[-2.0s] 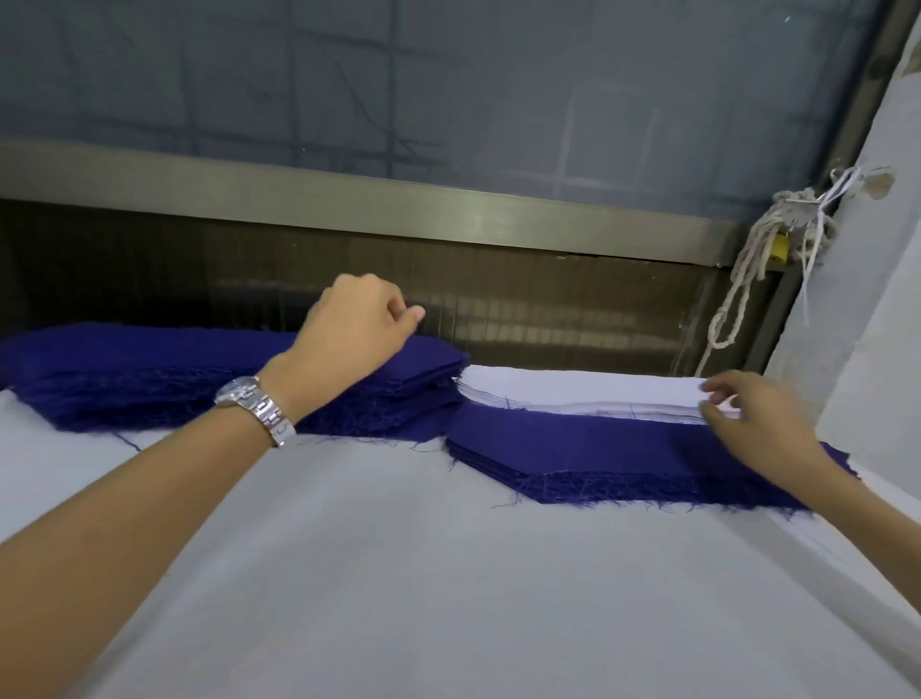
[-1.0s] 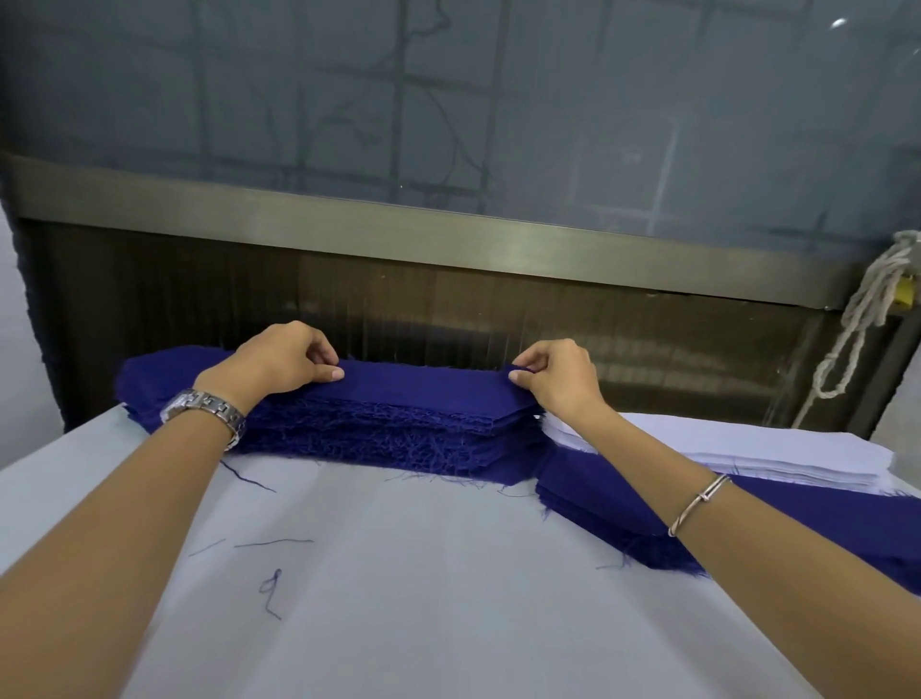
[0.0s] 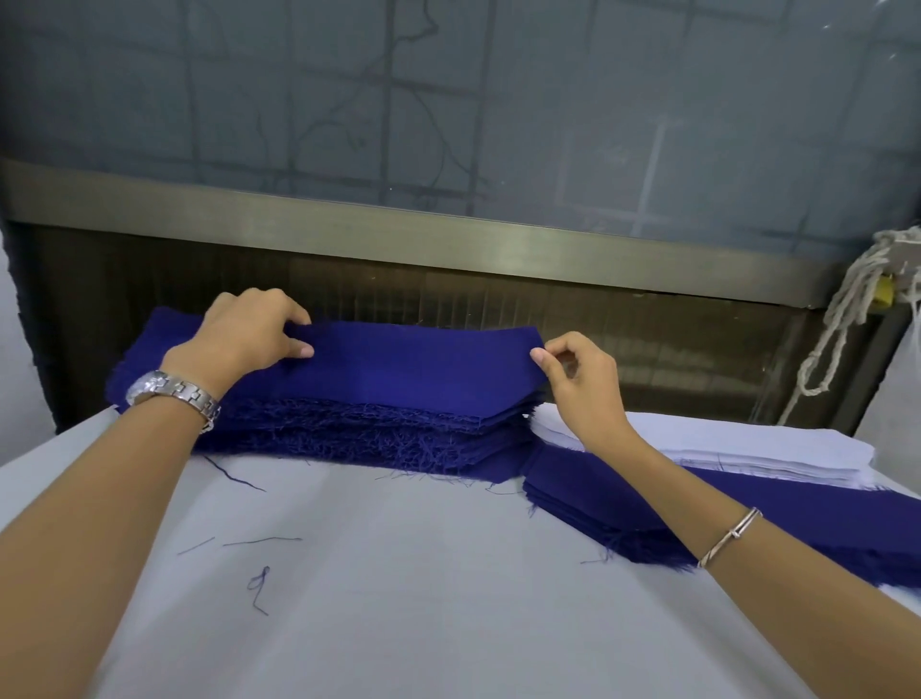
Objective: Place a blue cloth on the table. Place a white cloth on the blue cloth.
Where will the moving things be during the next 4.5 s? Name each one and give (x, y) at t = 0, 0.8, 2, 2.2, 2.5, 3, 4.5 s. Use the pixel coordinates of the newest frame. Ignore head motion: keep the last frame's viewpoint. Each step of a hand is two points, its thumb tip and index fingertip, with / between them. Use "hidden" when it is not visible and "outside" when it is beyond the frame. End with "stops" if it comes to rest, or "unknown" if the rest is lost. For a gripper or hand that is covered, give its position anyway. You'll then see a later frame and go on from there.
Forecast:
blue cloth piece: (338, 362) (564, 501) (654, 647) stops
left hand: (308, 345)/(307, 319) (405, 443)/(386, 458) (512, 475)/(487, 464) (570, 420)/(556, 417) (571, 402)/(560, 395) (556, 396)/(552, 413) (559, 400)/(560, 407)
right hand: (537, 351)/(539, 360) (801, 489)/(810, 497) (898, 560)/outside (886, 486)/outside (861, 440)/(854, 456) (842, 435)/(862, 449) (823, 437)/(830, 441)

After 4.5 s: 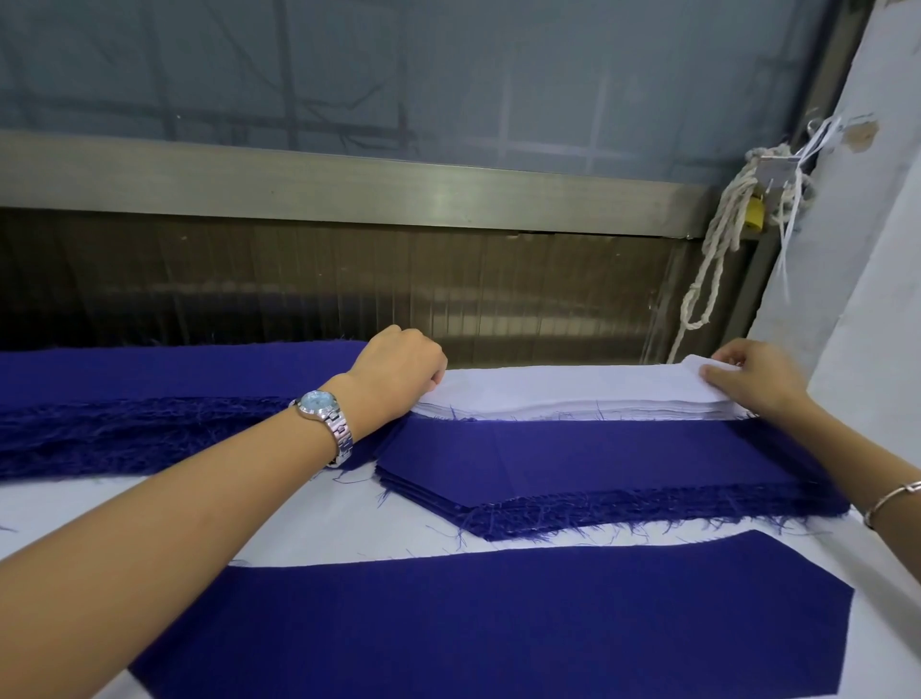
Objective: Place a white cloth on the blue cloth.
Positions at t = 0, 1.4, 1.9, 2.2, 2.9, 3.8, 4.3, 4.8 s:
white cloth piece: (576, 385) (584, 376) (592, 364) (581, 357) (502, 609) (514, 627) (509, 625) (501, 625)
left hand: (432, 363)/(437, 371) (430, 371)/(436, 334) (437, 332)/(437, 336) (399, 319)/(398, 334) (219, 578)/(166, 628) (222, 609)/(179, 632) (199, 617)/(154, 636) (185, 576)/(99, 622)
right hand: (704, 370)/(710, 374) (742, 360)/(752, 361) (760, 351)/(763, 352) (771, 337)/(765, 337) (773, 537)/(786, 536) (777, 574)/(797, 550) (784, 571)/(819, 557) (781, 557)/(832, 560)

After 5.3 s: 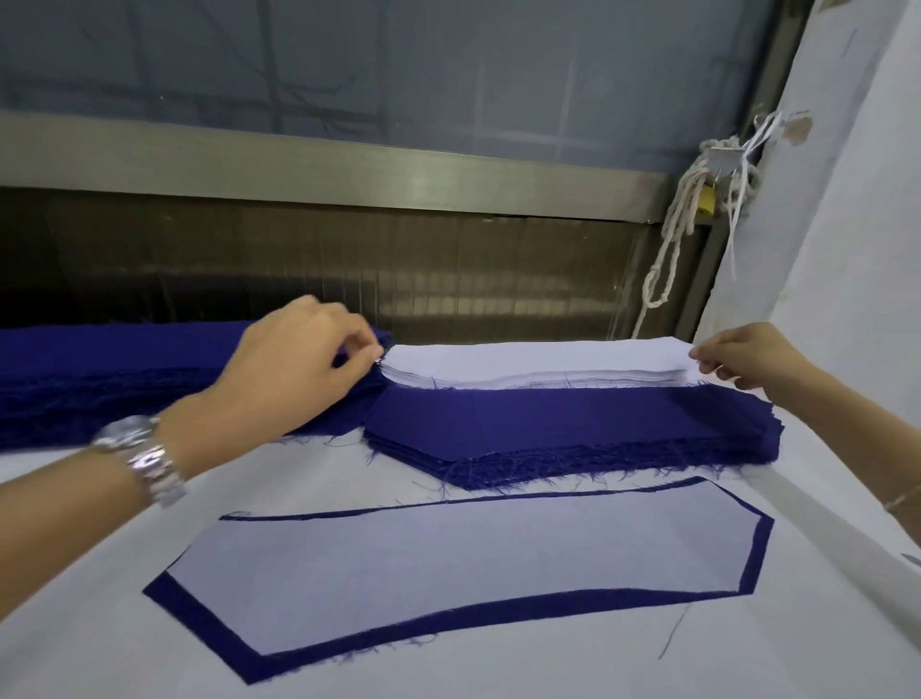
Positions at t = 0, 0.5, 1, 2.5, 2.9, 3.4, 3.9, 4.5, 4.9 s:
white cloth piece: (540, 357) (540, 357) (547, 357) (532, 329) (489, 445) (485, 551) (498, 546) (500, 543) (501, 539)
left hand: (381, 345)/(379, 346) (423, 342)/(411, 343) (427, 347)/(414, 347) (368, 282)/(370, 296) (268, 423)/(260, 454) (245, 527)/(141, 540) (251, 529)/(176, 565) (220, 540)/(153, 562) (207, 540)/(138, 560)
right hand: (694, 356)/(698, 367) (675, 340)/(677, 357) (680, 347)/(677, 353) (711, 326)/(710, 327) (706, 433)/(703, 434) (705, 511)/(711, 514) (701, 503)/(708, 506) (690, 493)/(692, 491) (707, 500)/(725, 489)

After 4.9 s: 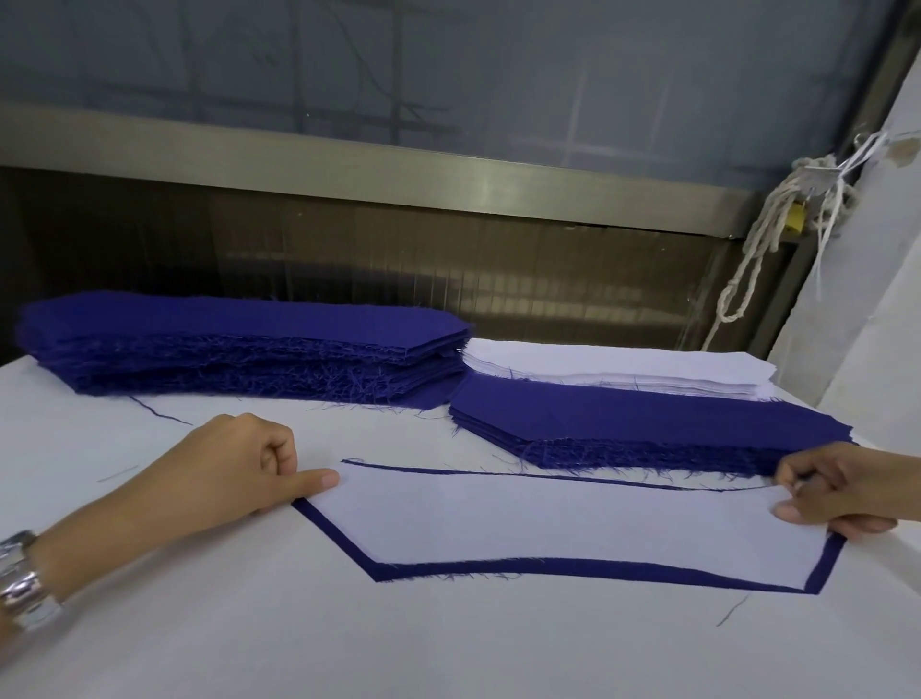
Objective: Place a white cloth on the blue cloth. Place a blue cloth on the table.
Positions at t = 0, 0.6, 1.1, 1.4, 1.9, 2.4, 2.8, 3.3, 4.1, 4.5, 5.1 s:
blue cloth piece: (249, 319) (249, 319) (249, 319) (249, 319) (301, 330) (292, 325) (288, 311) (325, 294) (558, 475) (558, 534) (558, 535)
left hand: (336, 474)/(278, 486) (289, 391)/(255, 415) (314, 295)/(311, 294) (310, 303)/(307, 301) (270, 313)/(274, 311) (261, 306)/(261, 290) (261, 310)/(255, 244) (202, 264)/(195, 251) (359, 426)/(360, 441) (352, 472)/(294, 494) (351, 469)/(287, 486)
right hand: (770, 511)/(790, 505) (775, 480)/(791, 481) (542, 358)/(538, 370) (469, 312)/(461, 321) (445, 312)/(452, 295) (453, 300)/(454, 294) (456, 284)/(457, 282) (536, 252)/(540, 245) (785, 452)/(788, 460) (767, 497)/(796, 500) (763, 504)/(797, 500)

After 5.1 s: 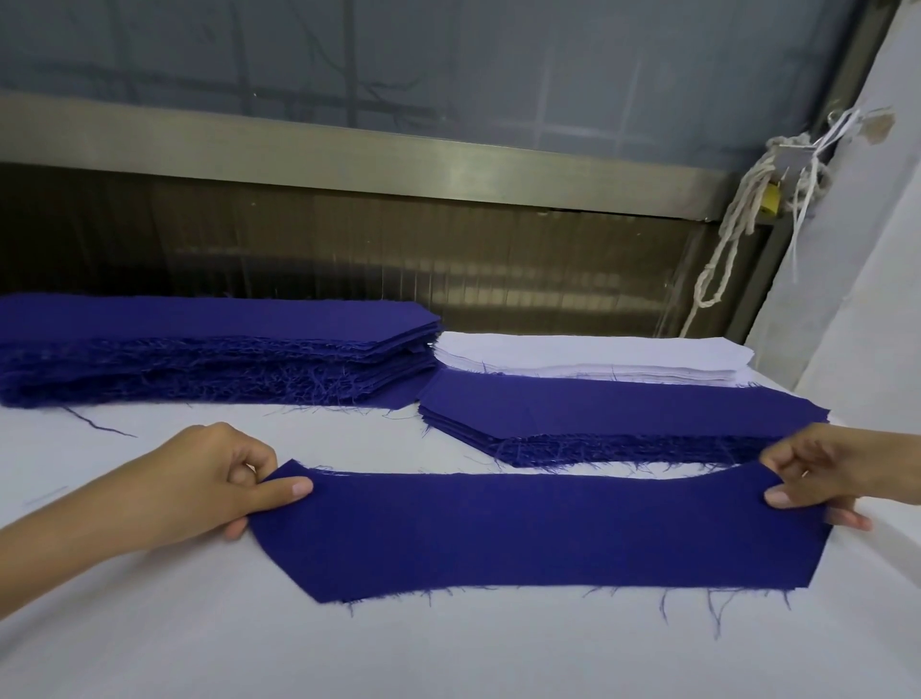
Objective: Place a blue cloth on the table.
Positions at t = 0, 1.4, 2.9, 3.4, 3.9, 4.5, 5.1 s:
left hand: (310, 478)/(239, 500) (324, 488)/(292, 456) (290, 488)/(298, 462) (275, 490)/(280, 480) (291, 455)/(260, 490) (308, 475)/(286, 508) (307, 472)/(275, 509)
right hand: (743, 492)/(776, 487) (767, 495)/(789, 502) (772, 508)/(775, 490) (754, 474)/(752, 479) (769, 472)/(795, 469) (769, 484)/(795, 485) (772, 505)/(804, 499)

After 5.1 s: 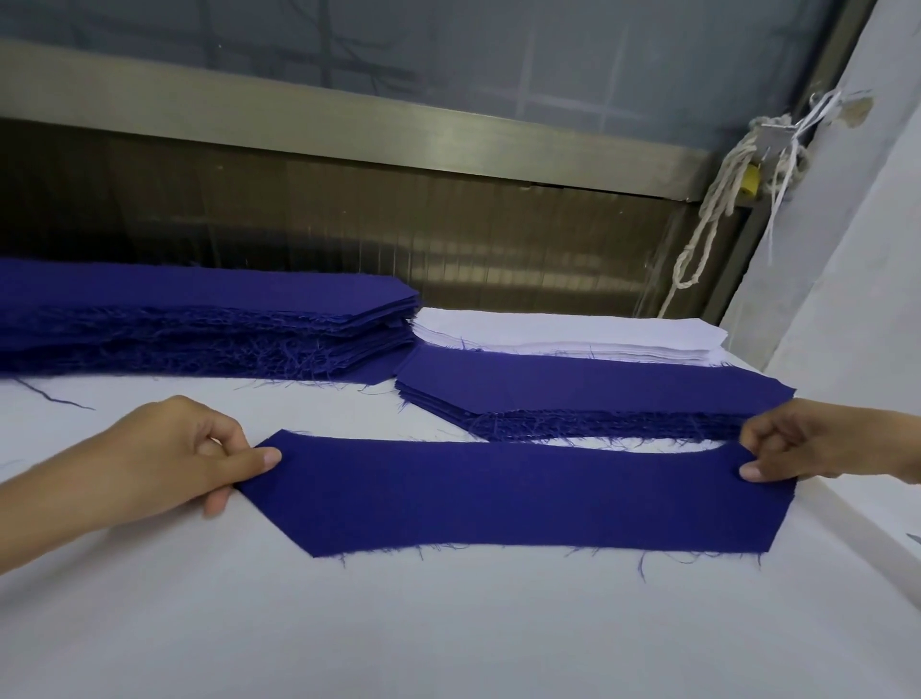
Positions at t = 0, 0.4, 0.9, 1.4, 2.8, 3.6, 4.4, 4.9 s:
blue cloth piece: (518, 494) (518, 494) (517, 493) (521, 494) (587, 384) (588, 381) (594, 386) (601, 385)
left hand: (279, 446)/(245, 483) (252, 419)/(234, 418) (302, 468)/(274, 445) (304, 463)/(296, 450) (429, 351)/(423, 366) (420, 351)/(417, 366) (405, 334)/(388, 344) (199, 229)/(194, 225)
right hand: (738, 479)/(768, 473) (734, 460)/(750, 464) (746, 491)/(752, 477) (743, 493)/(714, 460) (755, 374)/(773, 386) (757, 374)/(764, 385) (766, 380)/(770, 386) (561, 316)/(556, 308)

